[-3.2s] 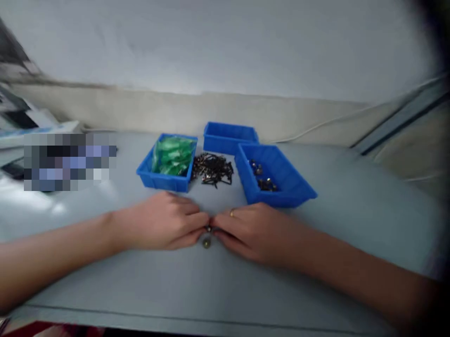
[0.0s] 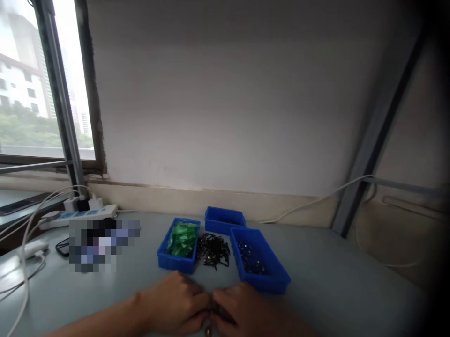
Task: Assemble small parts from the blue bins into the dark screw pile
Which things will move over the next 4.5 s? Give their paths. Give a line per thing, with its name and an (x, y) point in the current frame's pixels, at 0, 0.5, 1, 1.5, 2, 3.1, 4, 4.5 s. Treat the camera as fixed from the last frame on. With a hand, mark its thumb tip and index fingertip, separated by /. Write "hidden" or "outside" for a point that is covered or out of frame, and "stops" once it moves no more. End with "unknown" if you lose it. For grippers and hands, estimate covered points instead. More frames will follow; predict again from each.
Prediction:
dark screw with metal fitting: hidden hidden hidden (202, 291) (204, 296) hidden outside outside
left hand: (206, 320)/(196, 314) (201, 313)/(197, 312) (202, 300)/(197, 305) (192, 293)/(192, 297) (193, 296)/(190, 300) (194, 298)/(189, 299) (186, 284)/(184, 291) unknown
right hand: (213, 321)/(219, 319) (210, 314)/(215, 315) (212, 308)/(212, 306) (217, 312)/(225, 319) (219, 308)/(222, 311) (198, 310)/(209, 309) (189, 320)/(194, 301) outside

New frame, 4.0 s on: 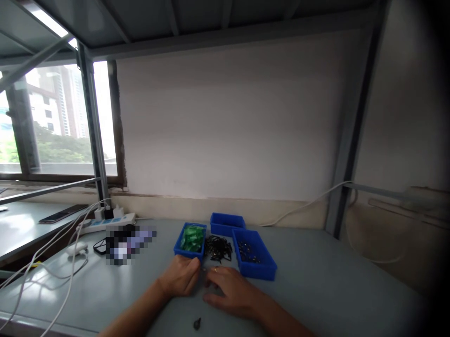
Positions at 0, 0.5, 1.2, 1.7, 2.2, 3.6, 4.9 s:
right hand: (202, 300)/(205, 289) outside/(186, 314) (182, 334)/(170, 310) (198, 297)/(190, 281) (195, 293)/(189, 294) (202, 257)/(207, 284) (208, 253)/(209, 282)

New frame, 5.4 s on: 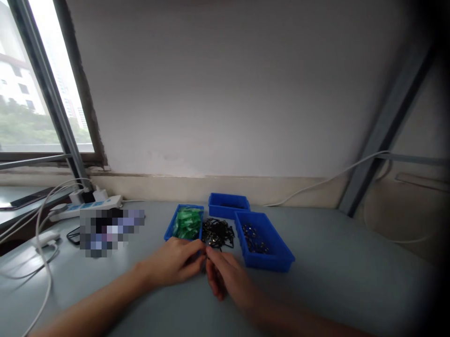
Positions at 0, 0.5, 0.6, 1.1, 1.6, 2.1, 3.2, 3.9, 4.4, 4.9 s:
left hand: (200, 256)/(196, 264) (201, 254)/(198, 264) (200, 253)/(199, 264) (202, 257)/(197, 267) (202, 257)/(199, 268) (203, 261)/(202, 271) (204, 260)/(201, 272) (200, 258)/(197, 267) (202, 257)/(209, 261) (202, 254)/(200, 263)
right hand: (202, 241)/(205, 276) (207, 237)/(203, 275) (207, 236)/(202, 273) (204, 240)/(206, 273) (205, 238)/(204, 271) (202, 240)/(205, 272) (206, 238)/(215, 267) (202, 252)/(212, 271) (187, 332)/(214, 333) outside

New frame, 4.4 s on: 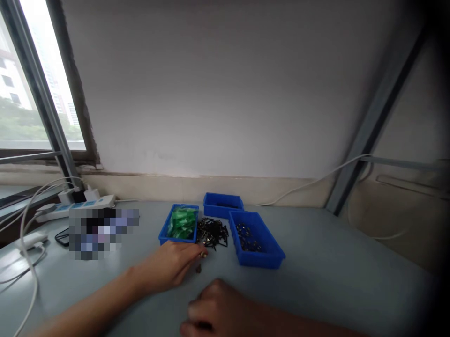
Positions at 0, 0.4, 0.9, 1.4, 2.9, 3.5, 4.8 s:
left hand: (199, 256)/(205, 260) (199, 253)/(196, 263) (188, 268)/(190, 272) (193, 266)/(189, 274) unknown
right hand: (183, 331)/(210, 331) outside (193, 293)/(191, 291) (199, 279)/(196, 276) unknown

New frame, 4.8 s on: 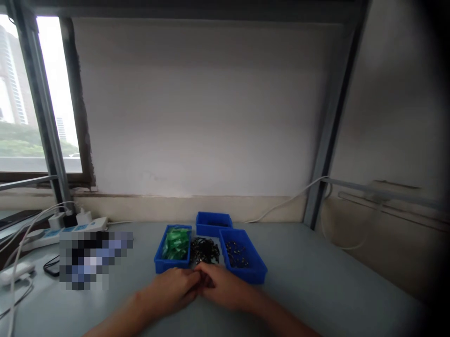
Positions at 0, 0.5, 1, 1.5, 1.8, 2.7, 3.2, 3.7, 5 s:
right hand: (205, 292)/(194, 283) (201, 285)/(197, 287) (204, 282)/(201, 287) (203, 287)/(201, 289) (205, 291)/(203, 290) (205, 292)/(208, 304) (206, 301)/(211, 304) (200, 288)/(204, 299) (204, 284)/(204, 297)

